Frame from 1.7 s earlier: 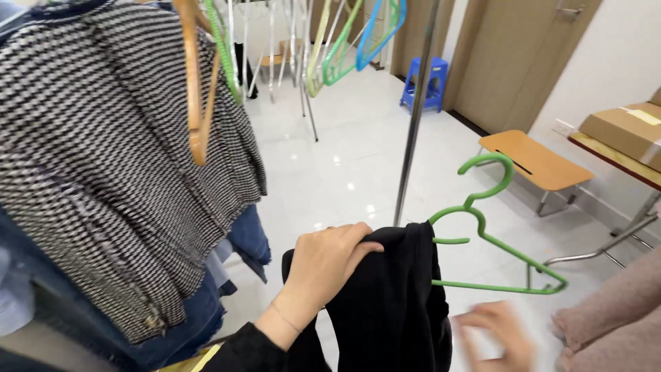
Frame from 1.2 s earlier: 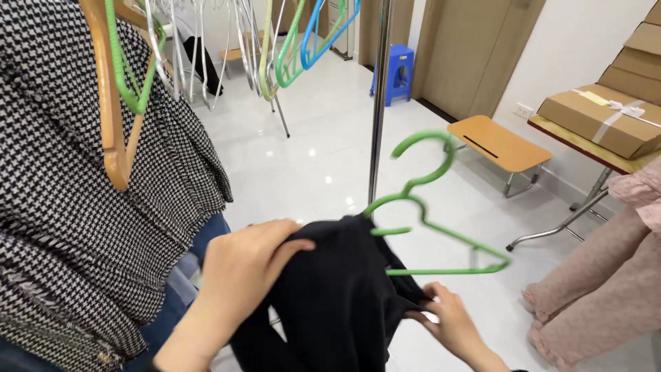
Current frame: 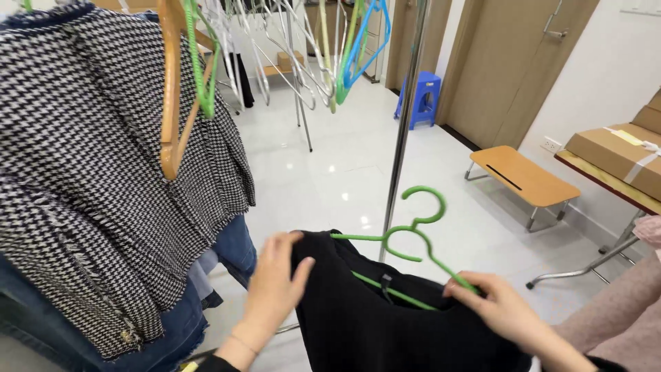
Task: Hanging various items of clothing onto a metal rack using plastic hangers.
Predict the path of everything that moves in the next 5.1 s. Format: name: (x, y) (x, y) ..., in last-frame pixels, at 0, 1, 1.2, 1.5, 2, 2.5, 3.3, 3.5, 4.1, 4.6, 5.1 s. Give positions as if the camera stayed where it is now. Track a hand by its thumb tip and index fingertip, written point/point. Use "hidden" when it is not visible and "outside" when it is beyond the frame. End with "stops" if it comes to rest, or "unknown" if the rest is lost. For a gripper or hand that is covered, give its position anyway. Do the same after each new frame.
black long-sleeve shirt: (393, 333) (265, 224) (234, 197) (192, 144) (175, 115) (198, 204) stops
green plastic hanger: (408, 253) (196, 159) (131, 130) (104, 12) outside (95, 1) hidden hidden hidden hidden hidden
wooden hanger: (176, 83) (191, 86) (199, 78) stops
left hand: (312, 264)/(304, 239) (201, 166)/(176, 134) (182, 146)/(146, 112) (94, 158)/(57, 145) (88, 168)/(99, 176) (123, 211)/(119, 204) (215, 371)/(186, 356) outside unknown

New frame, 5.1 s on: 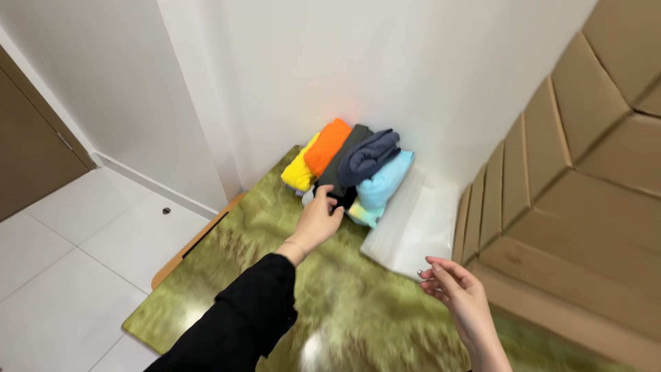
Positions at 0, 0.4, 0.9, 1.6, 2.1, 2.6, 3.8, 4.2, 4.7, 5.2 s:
navy blue T-shirt: (369, 156) (371, 152) (380, 156) outside outside hidden hidden hidden hidden hidden
left hand: (342, 208)/(332, 188) (356, 180)/(360, 154) (354, 190)/(352, 162) outside outside outside unknown
right hand: (437, 268)/(428, 261) (425, 234)/(417, 232) (428, 246)/(423, 238) outside unknown

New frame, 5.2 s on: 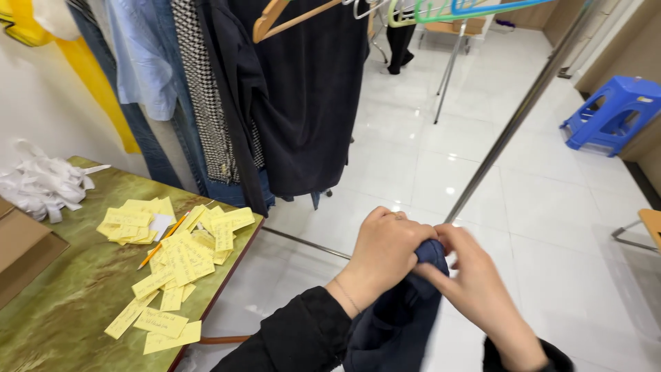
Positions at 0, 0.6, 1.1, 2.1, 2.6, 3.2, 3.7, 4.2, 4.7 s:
navy blue T-shirt: (403, 310) (429, 253) (324, 144) (317, 130) (308, 183) (315, 219) (323, 257) (364, 255) (356, 261)
wooden hanger: (284, 19) (284, 19) (284, 19) outside (356, 73) (423, 231) (423, 233) (513, 199) (448, 186)
left hand: (403, 245)/(428, 242) (348, 217)/(373, 226) (326, 105)/(335, 100) (305, 123)/(309, 125) (303, 130)/(315, 131) (310, 164)/(320, 159) (361, 211)/(394, 186) (388, 194)/(369, 178) (339, 201)/(324, 192)
right hand: (430, 265)/(430, 245) (479, 182)/(469, 176) (341, 106)/(328, 101) outside/(334, 1) (346, 102)/(356, 104) (452, 304)/(445, 309) (432, 290)/(423, 294) (511, 290)/(520, 292) (515, 313)/(518, 307)

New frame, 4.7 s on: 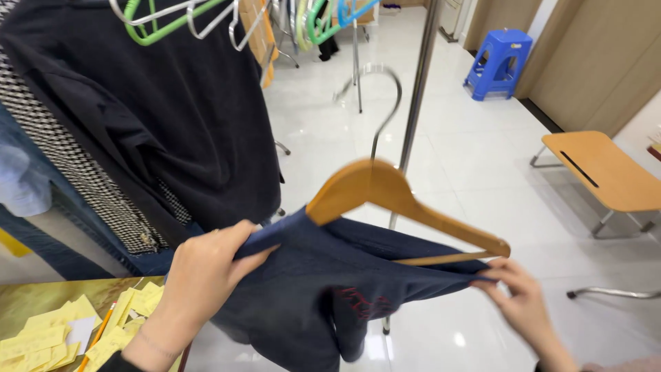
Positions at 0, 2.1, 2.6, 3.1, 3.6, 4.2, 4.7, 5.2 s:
navy blue T-shirt: (315, 295) (201, 112) (205, 104) (215, 129) stops
wooden hanger: (372, 196) (114, 2) outside outside outside hidden hidden hidden
right hand: (472, 284)/(472, 278) (112, 73)/(130, 61) (154, 18)/(176, 7) (187, 93)/(201, 69) (278, 169)/(261, 179) (310, 211)/(292, 237) (155, 340)/outside outside

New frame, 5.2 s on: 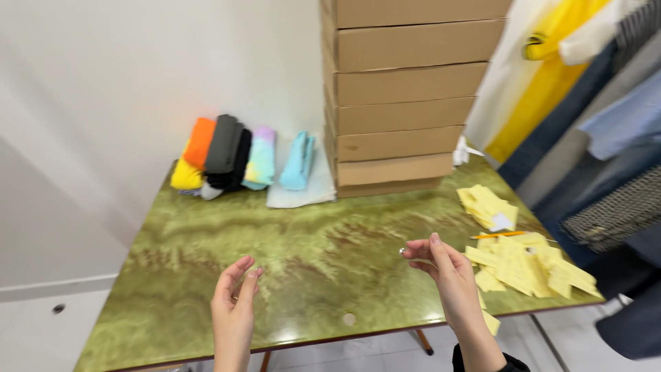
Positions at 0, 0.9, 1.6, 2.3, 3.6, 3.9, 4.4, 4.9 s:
light blue polo shirt: (297, 161) (297, 161) (301, 160) (443, 239) outside outside outside outside
left hand: (253, 275)/(251, 261) (255, 232)/(257, 227) (269, 209)/(272, 205) (444, 249)/(429, 237) outside outside outside outside
right hand: (434, 237)/(408, 248) (316, 187)/(323, 186) (304, 176)/(316, 172) (474, 286)/(476, 281) outside outside outside outside

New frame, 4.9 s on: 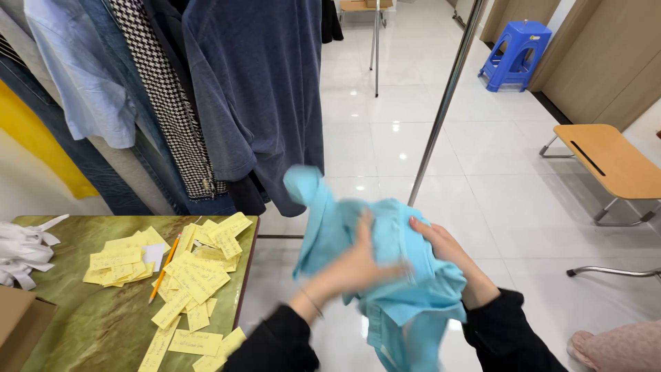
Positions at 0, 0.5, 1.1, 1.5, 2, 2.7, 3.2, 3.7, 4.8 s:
light blue polo shirt: (387, 269) (407, 280) (417, 247) (365, 129) (276, 86) (272, 103) (294, 148) (293, 152) (320, 144)
green plastic hanger: hidden hidden outside outside outside outside (316, 87) (356, 181) (367, 80)
left hand: (406, 255)/(355, 201) (382, 226)/(384, 225) (387, 226)/(389, 205) (339, 148)/(352, 138) (272, 81)/(274, 84) (260, 88)/(265, 90) (281, 124)/(289, 119) (286, 125)/(289, 124) (309, 104)/(300, 110)
right hand: (409, 219)/(405, 238) (423, 262)/(418, 252) (406, 192)/(422, 213) (352, 118)/(380, 130) outside outside (336, 131)/(333, 117) (377, 220)/(371, 205) (379, 185)/(385, 187)

